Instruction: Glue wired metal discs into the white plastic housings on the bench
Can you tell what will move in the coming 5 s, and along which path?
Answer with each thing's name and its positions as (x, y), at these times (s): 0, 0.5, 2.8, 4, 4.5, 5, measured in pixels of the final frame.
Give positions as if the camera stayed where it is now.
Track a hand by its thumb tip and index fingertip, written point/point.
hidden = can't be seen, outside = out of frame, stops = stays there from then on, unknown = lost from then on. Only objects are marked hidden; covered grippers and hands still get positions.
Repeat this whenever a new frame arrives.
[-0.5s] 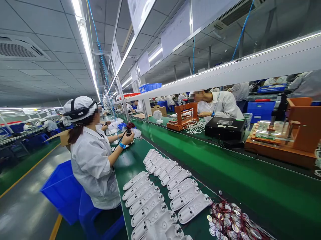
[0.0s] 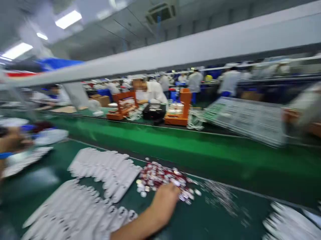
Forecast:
small metal disc with wires: hidden (171, 188) outside hidden hidden outside
left hand: (176, 195)/(178, 198) (170, 188)/(172, 188) unknown

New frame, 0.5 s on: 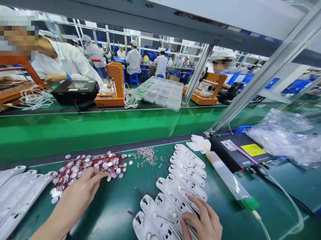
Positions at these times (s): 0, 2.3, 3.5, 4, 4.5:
small metal disc with wires: (107, 175) (157, 215) hidden hidden (156, 214)
right hand: (185, 213)/(182, 218) (180, 226)/(170, 214) (191, 158)/(190, 160) (189, 157)/(187, 159) (192, 155)/(187, 155)

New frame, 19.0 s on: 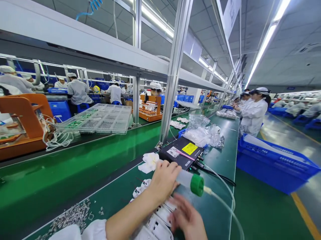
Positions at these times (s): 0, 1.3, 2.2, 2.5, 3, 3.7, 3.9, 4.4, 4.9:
translucent glue syringe with green cap: (181, 177) (211, 166) (187, 176) (185, 176) (186, 174) (187, 174) (187, 174) (194, 180) (183, 182)
left hand: (177, 180)/(181, 169) (144, 178)/(149, 171) (148, 187)/(153, 180) (148, 188)/(153, 180) (147, 187)/(153, 180) (147, 187)/(153, 180) (147, 187)/(153, 180) (140, 197)/(148, 186) (140, 198)/(147, 188)
right hand: (177, 202)/(173, 195) (192, 159)/(194, 162) (168, 176)/(171, 181) (168, 175)/(170, 177) (170, 173)/(174, 178) (172, 173)/(176, 177) (171, 174)/(175, 178) (176, 178)/(179, 183) (165, 182)/(169, 184)

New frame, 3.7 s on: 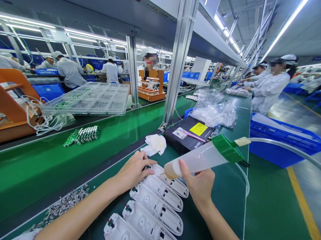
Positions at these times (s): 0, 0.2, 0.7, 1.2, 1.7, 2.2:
translucent glue syringe with green cap: (200, 159) (200, 159) (211, 167) (195, 168) stops
left hand: (151, 170)/(157, 163) (151, 170)/(157, 163) (144, 181)/(152, 170) stops
right hand: (181, 158)/(185, 161) (179, 159)/(184, 162) (188, 164)/(189, 169) (172, 168)/(177, 169) stops

